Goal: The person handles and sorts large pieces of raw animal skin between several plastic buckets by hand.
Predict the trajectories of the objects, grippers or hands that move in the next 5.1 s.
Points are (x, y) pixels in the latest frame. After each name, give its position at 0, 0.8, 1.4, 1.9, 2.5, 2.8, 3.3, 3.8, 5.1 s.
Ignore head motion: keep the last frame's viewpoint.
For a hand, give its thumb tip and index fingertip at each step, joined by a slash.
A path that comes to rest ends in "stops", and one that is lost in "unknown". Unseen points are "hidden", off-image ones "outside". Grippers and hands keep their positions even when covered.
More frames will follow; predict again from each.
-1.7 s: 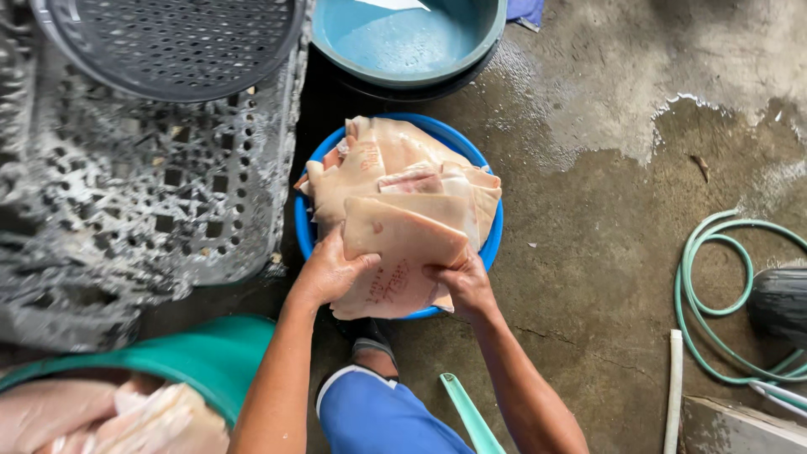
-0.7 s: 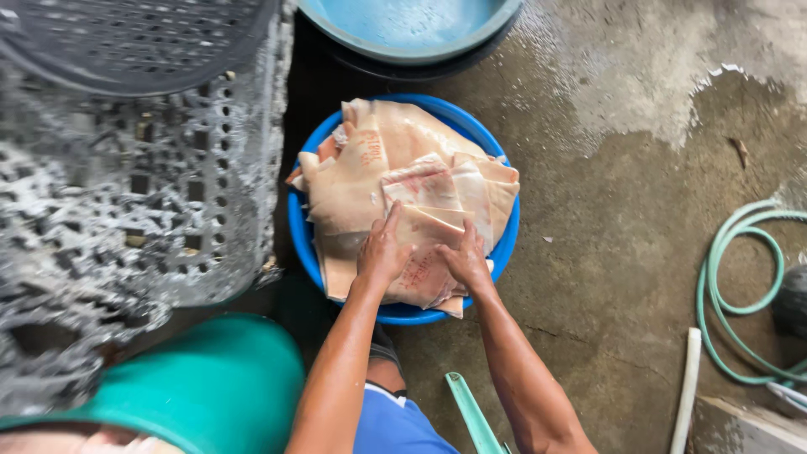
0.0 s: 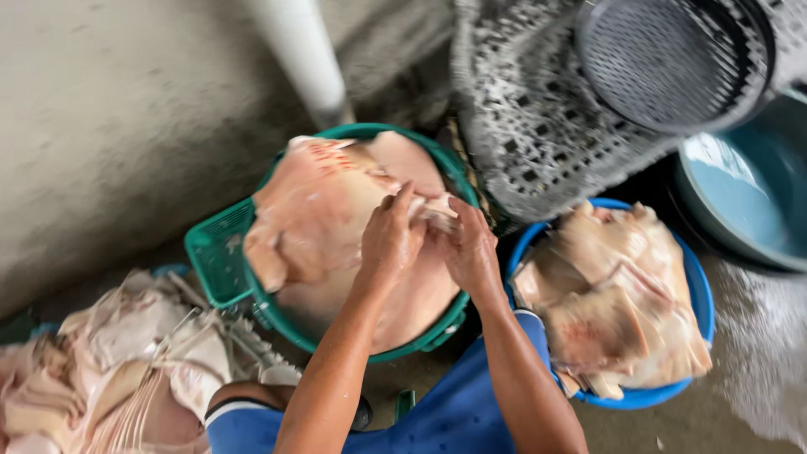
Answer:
pig skin sheet with red writing: (330, 202) (291, 215) (313, 285) (335, 274) (330, 280) (332, 273) (322, 273) (335, 255) (347, 267)
left hand: (423, 223)/(406, 178) (300, 241)/(280, 233) (304, 292)/(291, 280) (333, 285)/(334, 278) (316, 267)/(305, 279) (291, 260)/(293, 258) (297, 274)/(299, 264) (273, 268)/(278, 261) (306, 304)/(300, 302)
right hand: (437, 234)/(450, 195) (309, 235)/(331, 203) (336, 298)/(325, 256) (325, 323)/(315, 307) (307, 317)/(289, 283) (305, 309)/(295, 264) (323, 264)/(340, 223) (331, 335)/(324, 313) (315, 300)/(286, 275)

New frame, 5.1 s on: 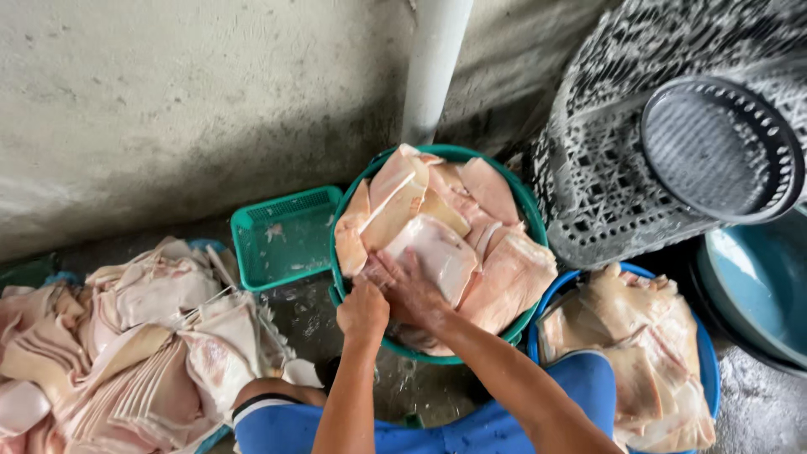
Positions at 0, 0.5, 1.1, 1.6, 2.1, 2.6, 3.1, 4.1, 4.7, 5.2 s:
pig skin sheet with red writing: (426, 259) (429, 255) (431, 257) (427, 276) (410, 248) (412, 270) (421, 275) (462, 204) (474, 198) (474, 198)
pale tan pig skin sheet: hidden hidden hidden hidden hidden (439, 218) (439, 218) (439, 218) (397, 258) (400, 245)
left hand: (377, 285)/(369, 282) (375, 288)/(367, 283) (377, 284)/(365, 267) (381, 282)/(370, 268) (368, 254)/(370, 243) (384, 293)/(360, 269) (387, 252)/(373, 251) (408, 265)/(394, 246) (390, 276)/(364, 253) (350, 270)/(372, 258)
right hand: (390, 283)/(376, 252) (392, 275)/(397, 237) (398, 276)/(398, 242) (418, 258)/(437, 225) (437, 312)/(425, 297) (394, 288)/(392, 249) (386, 283)/(386, 248) (488, 214)/(500, 207) (399, 230)/(417, 214) (404, 253)/(404, 241)

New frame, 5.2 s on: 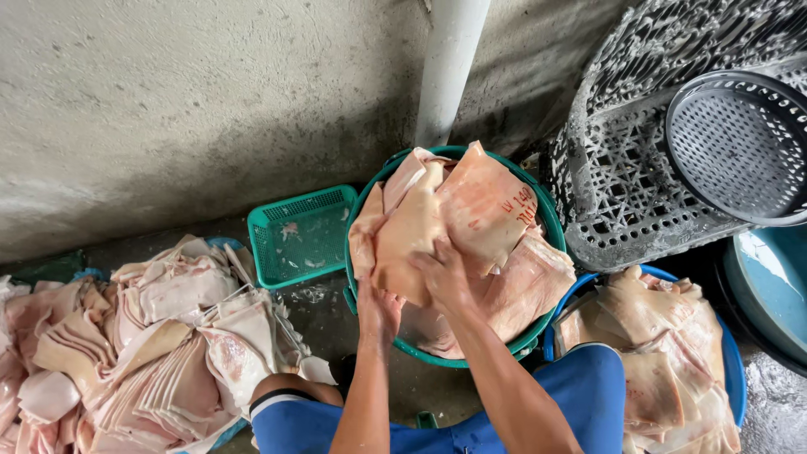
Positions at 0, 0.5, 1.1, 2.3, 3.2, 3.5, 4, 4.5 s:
pale tan pig skin sheet: (409, 246) (422, 262) (414, 285) (411, 283) (430, 300) (432, 308) (423, 247) (424, 279)
left hand: (358, 271)/(381, 259) (385, 294)/(373, 271) (381, 262)/(390, 262) (411, 276)/(382, 253) (393, 272)/(386, 260) (396, 287)/(381, 254) (340, 256)/(383, 251) (391, 284)/(382, 273)
right hand: (412, 255)/(412, 243) (427, 278)/(439, 239) (420, 331)/(397, 301) (388, 309)/(365, 280) (419, 271)/(422, 251) (402, 288)/(406, 269) (410, 301)/(394, 289) (400, 308)/(391, 272)

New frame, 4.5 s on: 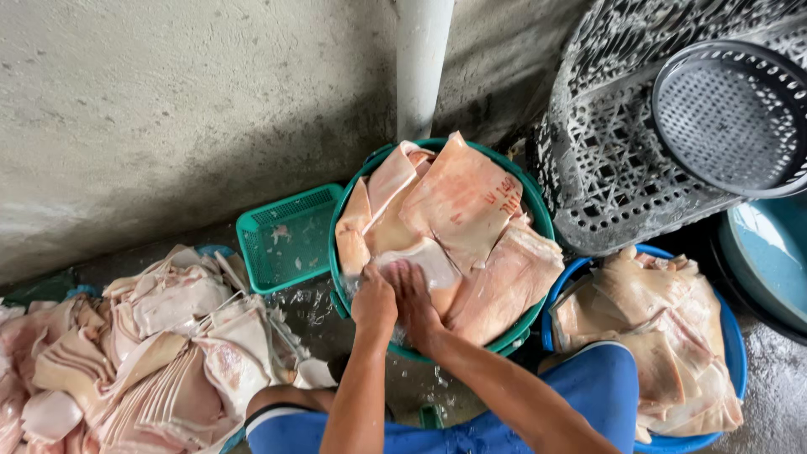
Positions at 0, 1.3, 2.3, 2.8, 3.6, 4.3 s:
pale tan pig skin sheet: (419, 277) (420, 292) (463, 183) stops
tan pig skin sheet with reddish streaks: hidden hidden (397, 247) (393, 241) (407, 266) (398, 259)
left hand: (386, 284)/(378, 273) (393, 262)/(390, 247) (403, 289)/(381, 253) (384, 267)/(377, 250) (394, 260)/(371, 245) (389, 279)/(373, 257)
right hand: (396, 308)/(384, 272) (413, 315)/(409, 271) (411, 284)/(414, 252) (396, 260)/(394, 247) (427, 322)/(412, 312) (401, 313)/(395, 304)

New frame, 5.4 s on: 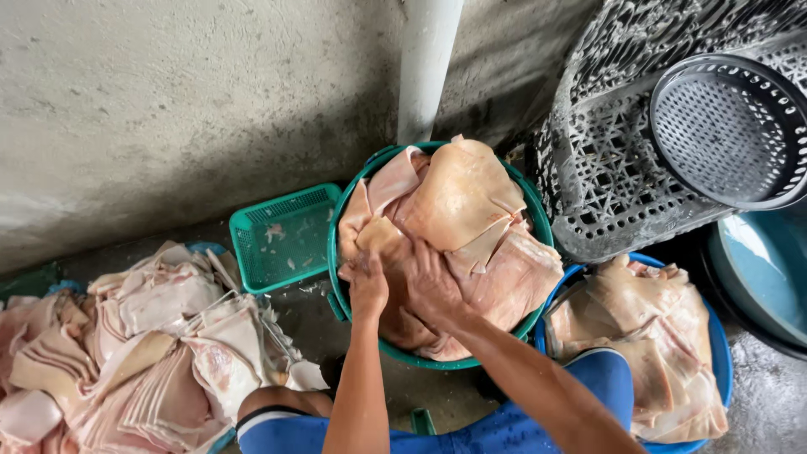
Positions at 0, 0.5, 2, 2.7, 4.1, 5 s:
tan pig skin sheet with reddish streaks: (397, 277) (383, 252) (398, 268) (407, 269) (452, 159) (452, 188)
left hand: (376, 258)/(359, 266) (334, 241)/(355, 221) (352, 260)/(376, 272) (413, 256)/(417, 228) (394, 179)/(391, 167) (435, 216)/(390, 197)
right hand: (397, 289)/(401, 244) (385, 269)/(377, 255) (383, 298)/(367, 264) (393, 222)/(388, 220) (501, 132)/(505, 112) (487, 172)/(500, 152)

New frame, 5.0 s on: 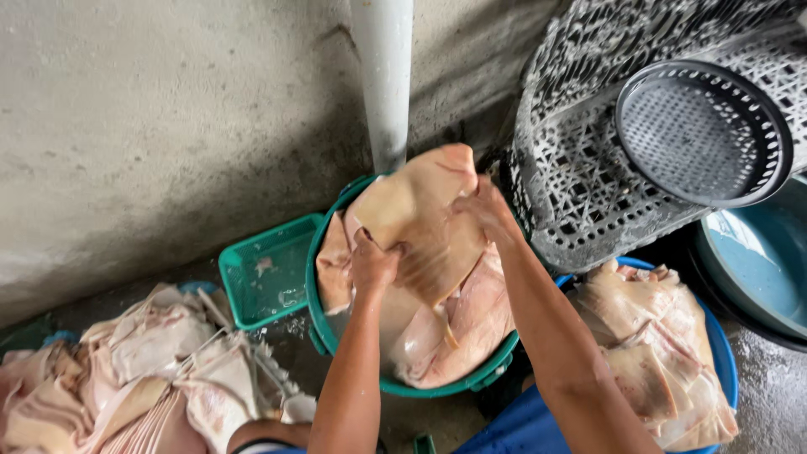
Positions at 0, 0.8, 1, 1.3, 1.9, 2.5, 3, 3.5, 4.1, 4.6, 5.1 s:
pig skin sheet with red writing: hidden hidden hidden hidden hidden hidden hidden hidden (430, 217) (444, 204) (447, 207)
tan pig skin sheet with reddish streaks: (424, 217) (428, 221) (424, 222) (420, 243) (427, 245) (480, 272) (440, 256) (414, 253) (417, 250) (419, 248) (417, 257)
left hand: (408, 246)/(365, 231) (411, 220)/(360, 202) (404, 224)/(359, 208) (393, 249)/(361, 230) (378, 240)/(378, 251) (415, 235)/(425, 234) (348, 236)/(389, 215) (375, 279)/(351, 208) (369, 272)/(362, 230) stops
right hand: (455, 199)/(467, 178) (451, 229)/(450, 209) (447, 251)/(448, 234) (431, 278)/(432, 260) (445, 244)/(441, 231) (507, 263)/(491, 245) (485, 255)/(465, 217) (460, 272)/(452, 223) (448, 241)/(459, 208) (450, 240)/(452, 217) (447, 249)/(452, 223)

